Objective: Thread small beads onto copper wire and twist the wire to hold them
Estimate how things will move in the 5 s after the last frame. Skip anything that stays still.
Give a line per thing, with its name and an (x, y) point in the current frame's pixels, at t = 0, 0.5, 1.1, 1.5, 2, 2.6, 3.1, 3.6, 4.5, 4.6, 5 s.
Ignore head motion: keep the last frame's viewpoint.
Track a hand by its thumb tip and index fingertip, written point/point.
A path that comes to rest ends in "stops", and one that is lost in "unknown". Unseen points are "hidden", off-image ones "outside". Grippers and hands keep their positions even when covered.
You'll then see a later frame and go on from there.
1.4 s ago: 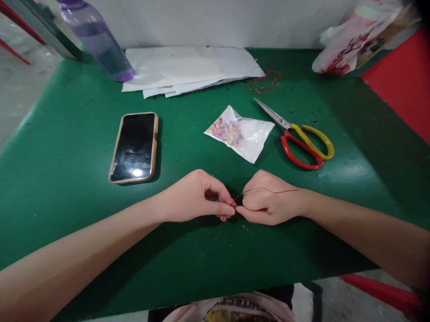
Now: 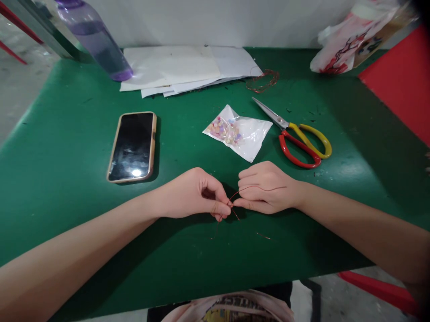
thin copper wire with small beads: (232, 202) (232, 179) (231, 181) (231, 179) (234, 182) (233, 189) (234, 190) (231, 193) (229, 195) (229, 195) (231, 190)
left hand: (230, 214)/(230, 214) (234, 189)/(232, 187) (231, 183)/(231, 182) (231, 181)/(231, 180) (233, 186)/(233, 184) (233, 193)/(238, 189) (229, 189)/(233, 195) (230, 192)/(230, 201) (228, 193)/(229, 200) (229, 193)/(229, 200) (230, 194)/(233, 195)
right hand: (236, 204)/(253, 201) (265, 178)/(295, 176) (233, 188)/(235, 188) (233, 188)/(238, 188) (242, 183)/(239, 183) (239, 190)/(237, 192) (241, 189)/(238, 189) (238, 198)/(237, 197) (238, 198)/(238, 199) (238, 197)/(238, 198) (237, 191)/(233, 191)

